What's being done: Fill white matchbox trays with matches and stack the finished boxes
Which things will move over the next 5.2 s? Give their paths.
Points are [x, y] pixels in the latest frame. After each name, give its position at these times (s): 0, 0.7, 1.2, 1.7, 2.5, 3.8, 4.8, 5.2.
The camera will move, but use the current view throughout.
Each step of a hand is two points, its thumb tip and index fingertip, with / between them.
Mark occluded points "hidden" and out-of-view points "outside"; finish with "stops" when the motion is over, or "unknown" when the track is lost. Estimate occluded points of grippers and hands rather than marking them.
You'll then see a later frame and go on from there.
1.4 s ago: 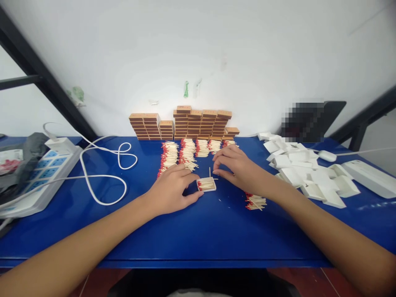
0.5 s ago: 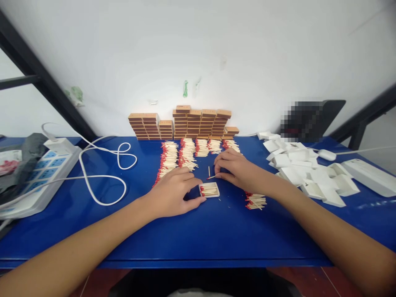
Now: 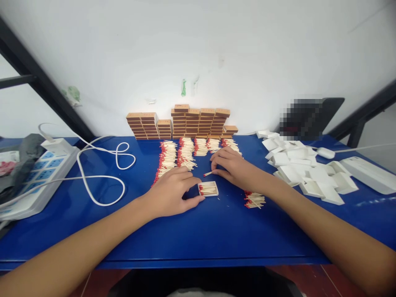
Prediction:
small pinch of red-tipped matches: hidden hidden [216, 152] [215, 160] [214, 166] hidden hidden hidden
right hand: [212, 169]/[213, 172] [210, 179]/[211, 182] [220, 155]/[217, 153] [218, 158]/[221, 161] [216, 166]/[218, 167] [219, 157]/[217, 153] [217, 165]/[219, 165] [215, 167]/[218, 171]

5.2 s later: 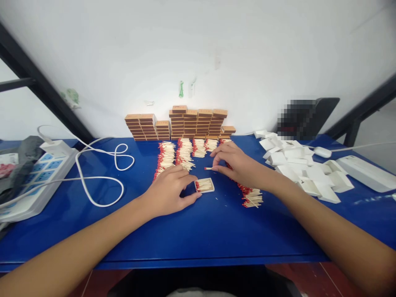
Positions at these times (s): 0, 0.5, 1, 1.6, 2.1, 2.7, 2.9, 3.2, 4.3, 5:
small pinch of red-tipped matches: [209, 168] [205, 183] hidden hidden hidden hidden hidden hidden hidden hidden
small pinch of red-tipped matches: hidden hidden [212, 153] [212, 161] [212, 164] [206, 177] [205, 183] hidden hidden hidden
red-tipped match: hidden hidden hidden hidden hidden hidden hidden hidden [209, 164] [204, 182]
right hand: [213, 168]/[216, 172] [209, 173]/[211, 177] [218, 154]/[216, 153] [219, 159]/[222, 162] [216, 164]/[220, 166] [210, 174]/[215, 180] [209, 179]/[212, 185] [209, 176]/[211, 182] [216, 163]/[219, 169] [210, 182]/[211, 183]

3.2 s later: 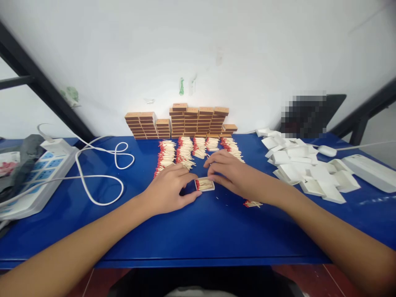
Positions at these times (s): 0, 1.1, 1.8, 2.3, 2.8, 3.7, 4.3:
red-tipped match: hidden [209, 163] [204, 181] hidden hidden hidden hidden
red-tipped match: hidden [210, 157] [210, 157] [211, 159] [212, 162] [205, 179] [205, 183]
right hand: [209, 175]/[212, 181] [216, 162]/[220, 168] [210, 181]/[211, 182] [210, 161]/[216, 161] [218, 162]/[221, 167] [206, 177]/[207, 178] [204, 183]/[201, 186]

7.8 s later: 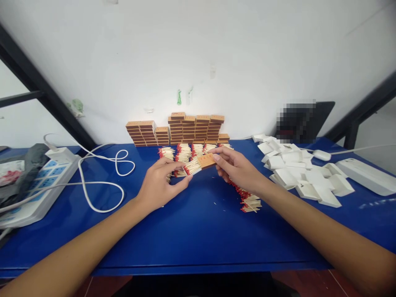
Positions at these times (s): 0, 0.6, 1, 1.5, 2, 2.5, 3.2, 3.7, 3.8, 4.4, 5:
brown matchbox sleeve: [207, 161] [207, 160] [204, 162] [197, 170] [197, 178] [165, 135] [159, 125] stops
white matchbox tray: hidden hidden hidden hidden hidden hidden hidden hidden hidden [266, 147] [245, 145]
left hand: [189, 176]/[186, 166] [190, 177]/[187, 167] [191, 178]/[188, 167] [195, 184]/[192, 168] [200, 193]/[195, 165] [163, 142]/[162, 133] [156, 126]/[155, 124] [157, 124]/[156, 123] [159, 123]/[156, 122] [180, 168]/[183, 166] [185, 174]/[188, 169]
right hand: [211, 155]/[209, 155] [212, 156]/[209, 155] [212, 159]/[209, 157] [205, 166]/[200, 162] [204, 170]/[195, 170] [211, 162]/[206, 158] [217, 160]/[216, 167] [221, 155]/[221, 162] [233, 145]/[231, 151] [265, 155]/[264, 153] [245, 138]/[244, 141]

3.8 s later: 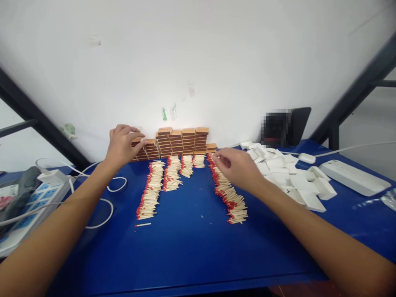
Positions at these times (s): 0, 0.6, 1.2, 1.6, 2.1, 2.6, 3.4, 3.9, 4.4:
white matchbox tray: hidden [252, 156] [228, 157] [195, 208] [196, 208] [188, 208] [183, 204] stops
small pinch of red-tipped matches: hidden hidden hidden hidden [201, 175] [196, 188] [197, 195] [198, 196] [185, 206]
left hand: [147, 140]/[145, 139] [165, 185]/[168, 182] [170, 190]/[173, 185] [188, 217]/[190, 199] [190, 224]/[194, 212] [186, 216]/[183, 210] [181, 216]/[177, 200] [181, 215]/[177, 203] [183, 212]/[180, 202]
right hand: [217, 158]/[216, 163] [252, 163]/[252, 162] [228, 150]/[229, 152] [199, 174]/[198, 173] [204, 172]/[206, 176] [201, 184]/[204, 187] [204, 193]/[205, 196] [202, 193]/[205, 197] [191, 201]/[193, 204]

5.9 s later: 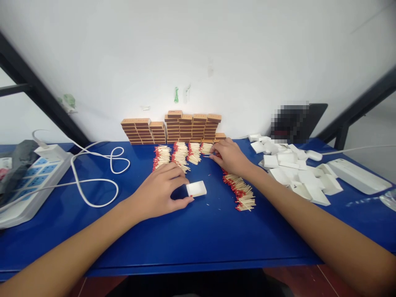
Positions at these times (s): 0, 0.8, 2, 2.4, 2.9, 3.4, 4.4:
white matchbox tray: [197, 189] [194, 186] [193, 186] [192, 185] [192, 184] [192, 185] [190, 183]
red-tipped match: hidden hidden [206, 158] [206, 162] [192, 187] hidden hidden
small pinch of red-tipped matches: hidden hidden hidden hidden hidden [195, 163] [197, 172]
left hand: [192, 197]/[190, 188] [190, 193]/[187, 185] [189, 192]/[187, 186] [189, 191]/[185, 184] [189, 191]/[186, 184] [189, 192]/[186, 185] [187, 189]/[185, 182]
right hand: [211, 156]/[212, 156] [211, 160]/[215, 163] [210, 157]/[210, 158] [209, 162]/[212, 165] [200, 171]/[201, 174] [194, 163]/[201, 163] [200, 170]/[206, 174]

